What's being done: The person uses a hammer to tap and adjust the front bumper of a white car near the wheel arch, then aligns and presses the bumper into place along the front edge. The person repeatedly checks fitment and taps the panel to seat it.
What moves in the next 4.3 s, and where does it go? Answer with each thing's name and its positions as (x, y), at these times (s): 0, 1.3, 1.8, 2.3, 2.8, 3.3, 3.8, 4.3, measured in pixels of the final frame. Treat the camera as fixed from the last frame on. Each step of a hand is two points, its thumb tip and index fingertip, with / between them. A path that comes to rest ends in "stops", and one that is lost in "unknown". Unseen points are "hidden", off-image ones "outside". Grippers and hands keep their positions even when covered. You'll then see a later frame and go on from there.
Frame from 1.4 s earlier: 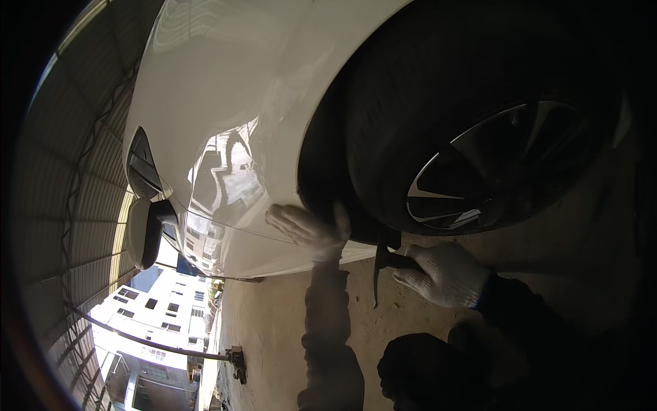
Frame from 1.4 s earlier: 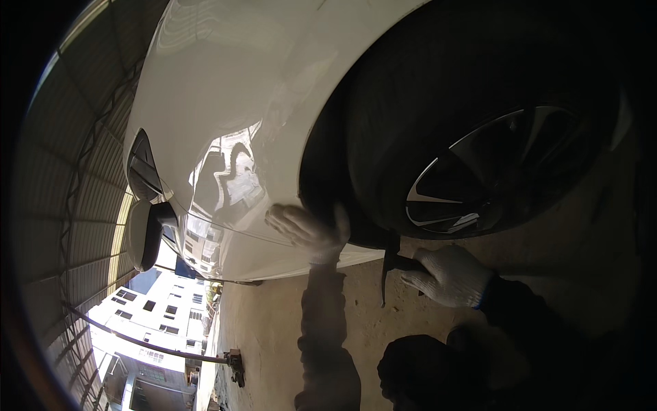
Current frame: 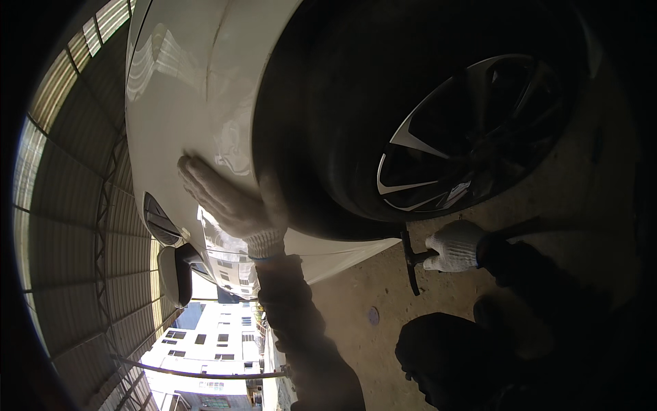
dark metal body hammer: (423, 256) outside outside outside (342, 390) (338, 370) (354, 238) (349, 237)
left hand: (268, 169)/(193, 160) (152, 173)/(155, 161) (161, 178)/(162, 173) (153, 170)/(161, 156) (159, 169)/(163, 151) (167, 171)/(166, 147) (168, 175)/(163, 155) (166, 172)/(162, 152)
right hand: (428, 265)/(442, 254) outside outside (357, 405)/(359, 408) (337, 381)/(337, 382) (340, 354)/(333, 339) (341, 228)/(333, 214) (348, 227)/(326, 216)

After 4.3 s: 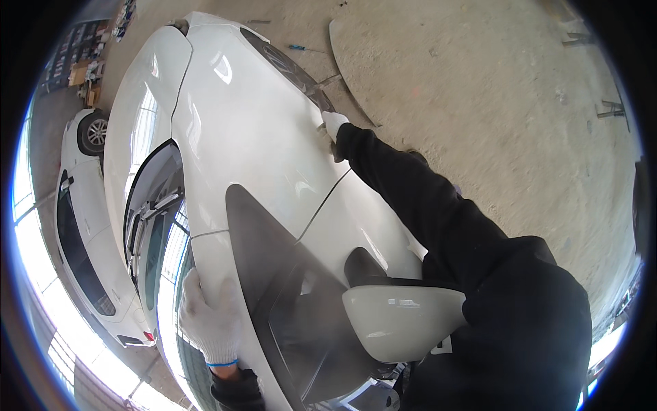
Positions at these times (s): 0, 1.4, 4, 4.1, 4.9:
dark metal body hammer: (325, 99) (348, 83) (559, 112) (555, 106) outside
left hand: (224, 284)/(198, 272) (223, 285)/(203, 274) (384, 164)/(386, 173) (385, 170)/(390, 179) (325, 149)/(333, 154)
right hand: (324, 109)/(320, 125) (340, 100)/(336, 117) (557, 119)/(556, 131) (557, 114)/(557, 127) unknown

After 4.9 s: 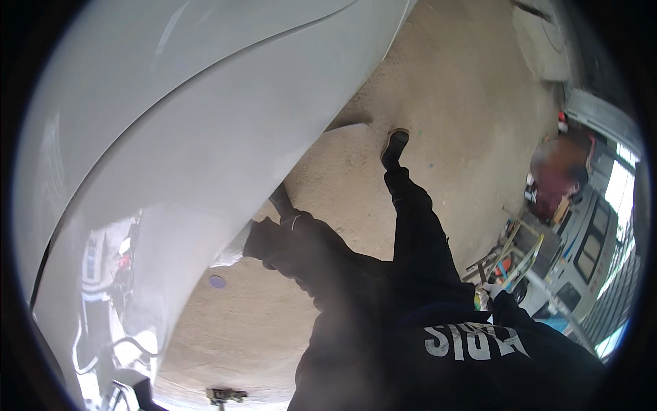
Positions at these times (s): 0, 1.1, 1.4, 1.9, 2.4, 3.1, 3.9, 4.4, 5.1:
dark metal body hammer: (479, 286) (465, 125) (472, 123) (457, 139) (442, 156) (447, 167) (438, 164) (450, 135) (406, 86)
left hand: (193, 194)/(193, 189) (233, 180)/(219, 196) (214, 229)/(195, 214) (234, 167)/(233, 180) (188, 240)/(179, 235) (275, 141)/(241, 180) (334, 78)/(315, 72) (336, 68)/(306, 66) (314, 61)/(308, 49)
right hand: (482, 281)/(483, 288) (484, 142)/(484, 149) (487, 138)/(488, 146) (464, 167)/(465, 174) (459, 178)/(458, 184) (462, 182)/(461, 190) (453, 174)/(452, 180) (463, 145)/(463, 149) (407, 97)/(412, 97)

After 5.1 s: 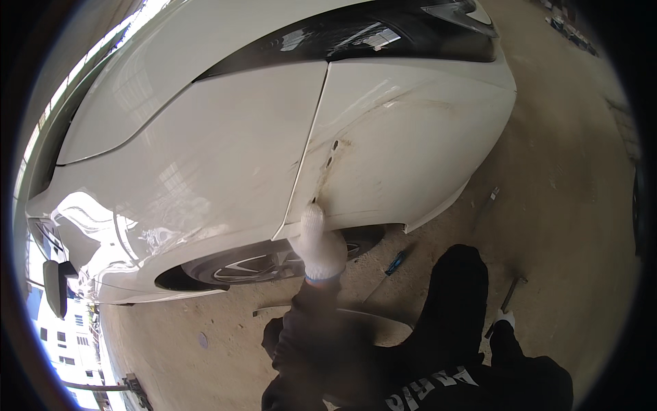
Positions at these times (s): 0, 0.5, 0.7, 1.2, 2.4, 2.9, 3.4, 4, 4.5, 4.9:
left hand: (327, 217)/(319, 198) (318, 191)/(302, 181) (341, 183)/(316, 169) (320, 185)/(296, 177) (329, 186)/(332, 170) (323, 164)/(299, 153) (322, 174)/(306, 153) (349, 172)/(332, 148) (346, 203)/(329, 186) (332, 209)/(316, 202)
right hand: (500, 310)/(507, 311) (309, 63)/outside (275, 27)/outside unknown

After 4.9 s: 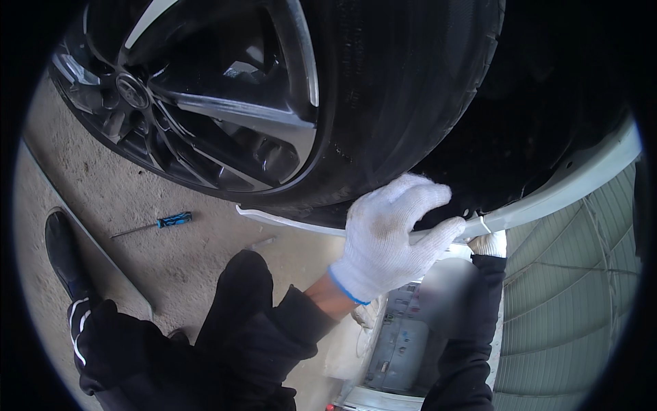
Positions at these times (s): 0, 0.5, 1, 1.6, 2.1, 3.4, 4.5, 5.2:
white scuffed front bumper: (467, 231) (467, 231) (467, 231) (467, 231) (443, 252) (439, 233) (444, 225) (451, 237)
left hand: (448, 224)/(441, 197) (427, 193)/(455, 192) (397, 203)/(420, 164) (500, 194)/(484, 109) (452, 241)/(464, 141) (400, 204)/(406, 152) (427, 207)/(414, 179) (439, 208)/(415, 196)
right hand: (491, 203)/(481, 199) (488, 203)/(474, 195) (462, 192)/(446, 201) (445, 217)/(410, 213) (396, 218)/(374, 195) (422, 216)/(399, 162) (411, 221)/(404, 190) (408, 219)/(401, 177)

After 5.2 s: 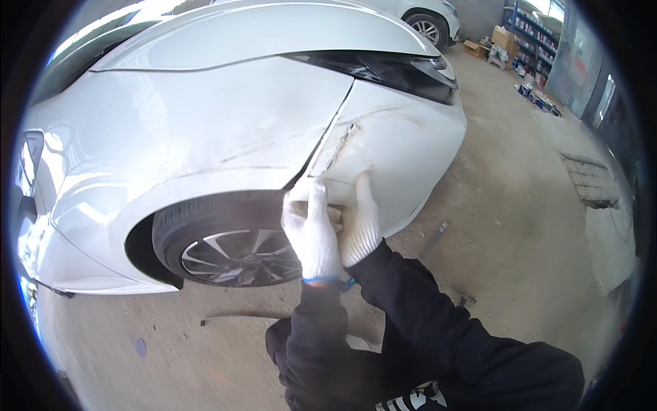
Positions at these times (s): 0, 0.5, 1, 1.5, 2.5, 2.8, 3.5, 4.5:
white scuffed front bumper: (395, 144) (411, 152) (397, 148) (400, 149) (394, 156) (394, 152) (394, 160) (398, 148)
left hand: (320, 183)/(322, 187) (336, 179)/(339, 187) (295, 200)/(326, 190) (243, 204)/(279, 177) (278, 183)/(296, 172) (274, 181)/(298, 167) (271, 184)/(298, 171) (306, 202)/(306, 191)
right hand: (374, 173)/(322, 183) (388, 178)/(338, 181) (390, 192)/(348, 201) (378, 191)/(339, 201) (381, 195)/(352, 204) (383, 195)/(350, 203) (385, 195)/(347, 201) (408, 200)/(368, 203)

